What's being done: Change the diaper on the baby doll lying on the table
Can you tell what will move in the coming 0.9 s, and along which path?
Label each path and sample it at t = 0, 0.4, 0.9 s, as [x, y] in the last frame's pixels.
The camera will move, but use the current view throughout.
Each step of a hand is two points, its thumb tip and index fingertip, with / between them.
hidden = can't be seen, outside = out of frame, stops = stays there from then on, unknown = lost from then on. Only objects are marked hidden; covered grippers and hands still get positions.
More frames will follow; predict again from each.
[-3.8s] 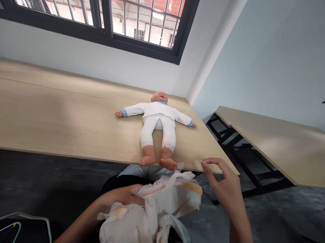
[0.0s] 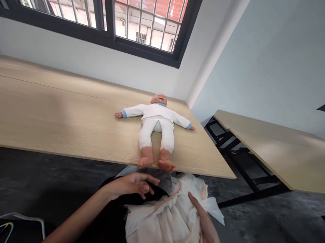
white disposable diaper: [171, 216] [210, 212] [196, 214]
left hand: [153, 190]/[161, 184] [143, 160]/[162, 172] [146, 159]/[164, 168]
right hand: [188, 194]/[182, 194] [225, 203]/[212, 202] [214, 197]/[206, 193]

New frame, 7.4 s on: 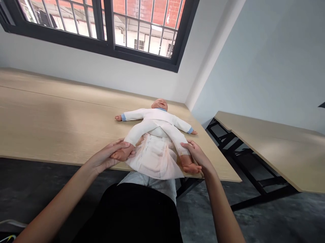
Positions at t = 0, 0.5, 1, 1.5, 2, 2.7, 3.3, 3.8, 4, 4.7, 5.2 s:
white disposable diaper: [155, 155] [155, 155] [152, 144] [160, 132] [162, 133] [163, 139] [161, 140] stops
left hand: [131, 146]/[133, 140] [142, 141]/[142, 125] [152, 130]/[153, 122] [151, 136]/[148, 136] [146, 121]/[141, 125] [175, 136]/[179, 133] [173, 132]/[175, 133] [173, 132]/[175, 133] [172, 132]/[175, 134] [173, 135]/[174, 135] [173, 135]/[173, 132]
right hand: [182, 143]/[182, 143] [147, 168]/[154, 149] [158, 148]/[152, 143] [156, 114]/[160, 119] [174, 115]/[175, 120] [174, 126]/[171, 121] [179, 141]/[182, 140] [179, 133]/[183, 134] [178, 137]/[181, 133] [170, 124]/[175, 120] [169, 125]/[168, 124]

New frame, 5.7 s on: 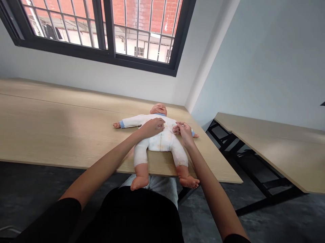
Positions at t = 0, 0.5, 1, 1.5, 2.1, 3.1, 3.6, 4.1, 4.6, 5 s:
left hand: [164, 128]/[164, 130] [162, 126]/[162, 131] [135, 138]/[136, 134] [138, 132]/[137, 130] [137, 127]/[132, 126] [137, 122]/[134, 122] [140, 123]/[143, 125] [147, 121]/[149, 125] [150, 122]/[153, 116] [154, 131]/[157, 121]
right hand: [177, 124]/[177, 124] [169, 127]/[168, 126] [167, 128]/[165, 128] [167, 128]/[166, 129] [167, 128]/[166, 129] [141, 129]/[137, 125] [137, 135]/[142, 128] [145, 127]/[144, 122] [151, 122]/[150, 121] [154, 120]/[156, 115]

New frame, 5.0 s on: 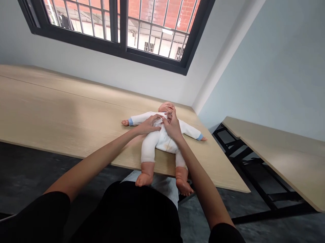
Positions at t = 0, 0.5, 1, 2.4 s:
left hand: [162, 129]/[165, 119] [160, 128]/[166, 122] [159, 127]/[167, 126] [163, 126]/[163, 124]
right hand: [163, 118]/[165, 113] [167, 122]/[169, 119] [176, 119]/[179, 115] [168, 127]/[167, 123]

